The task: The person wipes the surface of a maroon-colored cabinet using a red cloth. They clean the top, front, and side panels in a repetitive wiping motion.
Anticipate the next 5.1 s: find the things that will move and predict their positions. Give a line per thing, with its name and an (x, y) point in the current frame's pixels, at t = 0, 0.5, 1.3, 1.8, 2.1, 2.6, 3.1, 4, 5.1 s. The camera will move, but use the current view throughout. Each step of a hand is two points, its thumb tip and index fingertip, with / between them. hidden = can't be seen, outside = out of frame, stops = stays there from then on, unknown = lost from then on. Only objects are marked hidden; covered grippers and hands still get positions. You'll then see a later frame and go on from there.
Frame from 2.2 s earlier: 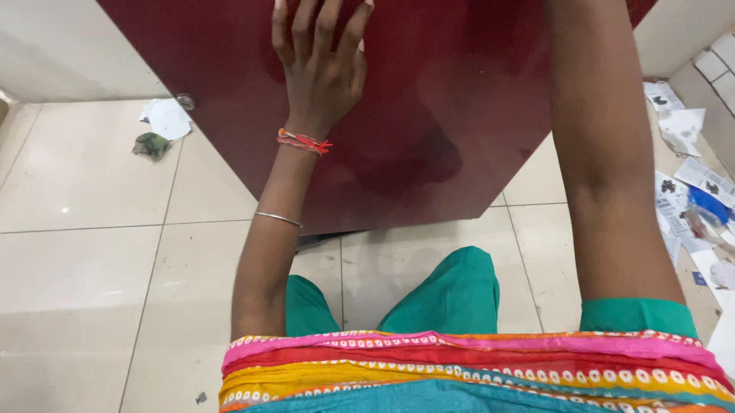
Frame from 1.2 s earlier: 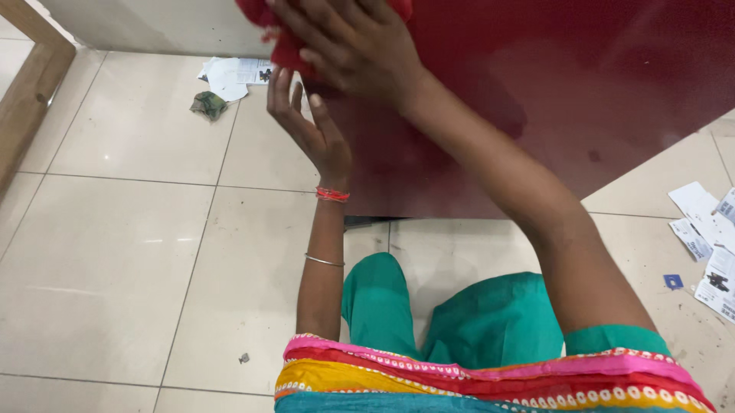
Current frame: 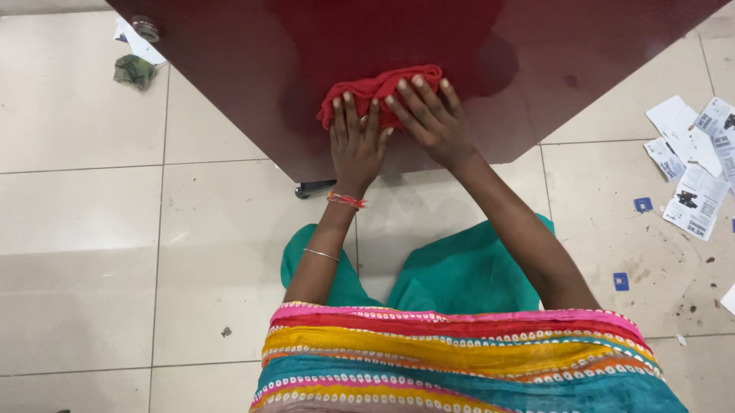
red cloth: (379, 95) (492, 19) (613, 36) (534, 129) (597, 22) (477, 132) (462, 93) (372, 93) (355, 86)
left hand: (392, 125)/(375, 94) (485, 24)/outside (559, 83)/(607, 54) (513, 163)/(543, 140) (602, 64)/(633, 22) (472, 161)/(491, 132) (444, 121)/(462, 102) (379, 114)/(381, 92) (355, 121)/(353, 97)
right hand: (397, 112)/(384, 91) (522, 17)/(524, 1) (630, 75)/(649, 46) (553, 142)/(560, 127) (614, 69)/(636, 45) (490, 149)/(493, 135) (480, 135)/(479, 113) (407, 130)/(399, 100) (397, 118)/(390, 84)

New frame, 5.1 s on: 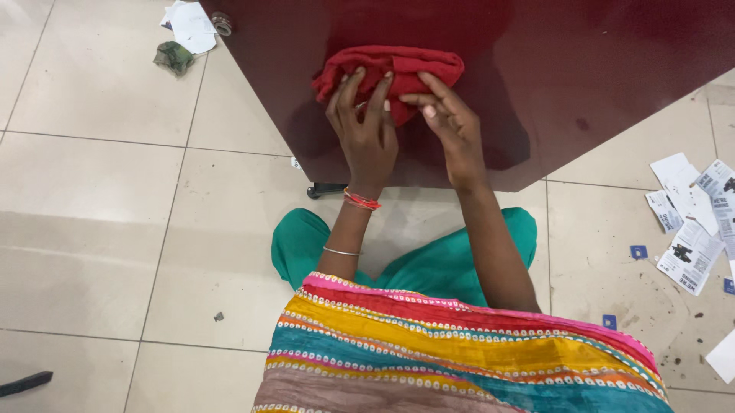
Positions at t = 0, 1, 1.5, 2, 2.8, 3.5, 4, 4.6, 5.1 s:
red cloth: (388, 76) (459, 130) (537, 81) (513, 147) (503, 180) (470, 180) (429, 174) (406, 161) (387, 145)
left hand: (382, 111)/(385, 86) (432, 162)/(452, 134) (493, 130)/(513, 96) (460, 152)/(484, 133) (446, 154)/(475, 148) (437, 183)/(454, 171) (399, 178)/(400, 177) (357, 182)/(353, 171) (318, 172)/(317, 173)
right hand: (427, 112)/(423, 79) (476, 154)/(480, 132) (520, 126)/(556, 88) (500, 159)/(521, 143) (491, 171)/(528, 170) (463, 182)/(465, 180) (434, 183)/(435, 180) (416, 186)/(417, 183) (403, 183)/(399, 169)

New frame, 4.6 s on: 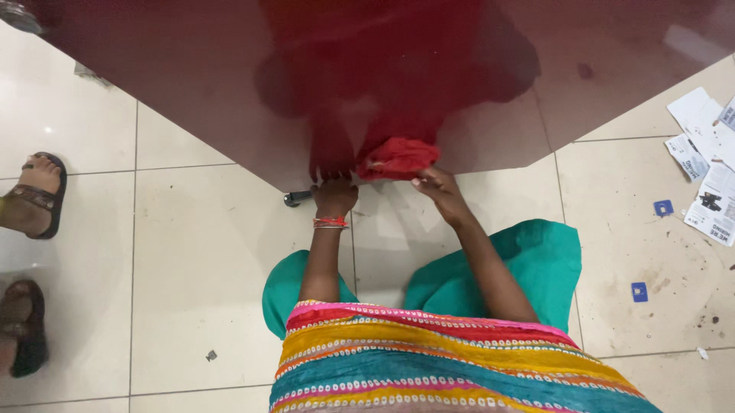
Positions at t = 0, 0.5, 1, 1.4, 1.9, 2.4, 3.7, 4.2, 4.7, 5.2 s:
red cloth: (399, 158) (376, 145) (324, 159) (251, 163) (297, 176) (321, 186) (384, 179) (416, 155) (454, 147) (442, 163)
left hand: (352, 185)/(346, 175) (310, 182)/(309, 182) (280, 179)/(271, 181) (271, 190)/(272, 190) (272, 188)/(270, 191) (278, 192)/(279, 188) (337, 195)/(353, 181) (359, 197)/(379, 177) (372, 199)/(381, 179) (394, 198)/(402, 175)
right hand: (413, 182)/(413, 179) (398, 182)/(393, 168) (341, 183)/(342, 176) (276, 184)/(268, 172) (310, 195)/(299, 181) (328, 200)/(321, 188) (392, 188)/(394, 185) (433, 171)/(452, 176) (473, 165)/(472, 167) (457, 171)/(458, 167)

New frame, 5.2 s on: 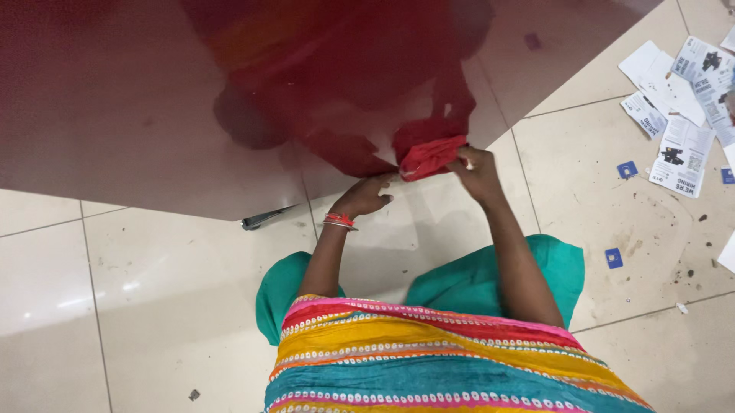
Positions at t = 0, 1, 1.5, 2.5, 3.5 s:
red cloth: (433, 157) (511, 117) (468, 144) (418, 137) (317, 185)
left hand: (390, 200)/(394, 175) (393, 194)/(397, 172) (389, 192)/(392, 172) (350, 198)/(349, 181) (217, 206)/(226, 196)
right hand: (449, 164)/(449, 159) (505, 130)/(539, 115) (470, 146)/(496, 128) (410, 158)/(398, 149) (330, 200)/(308, 196)

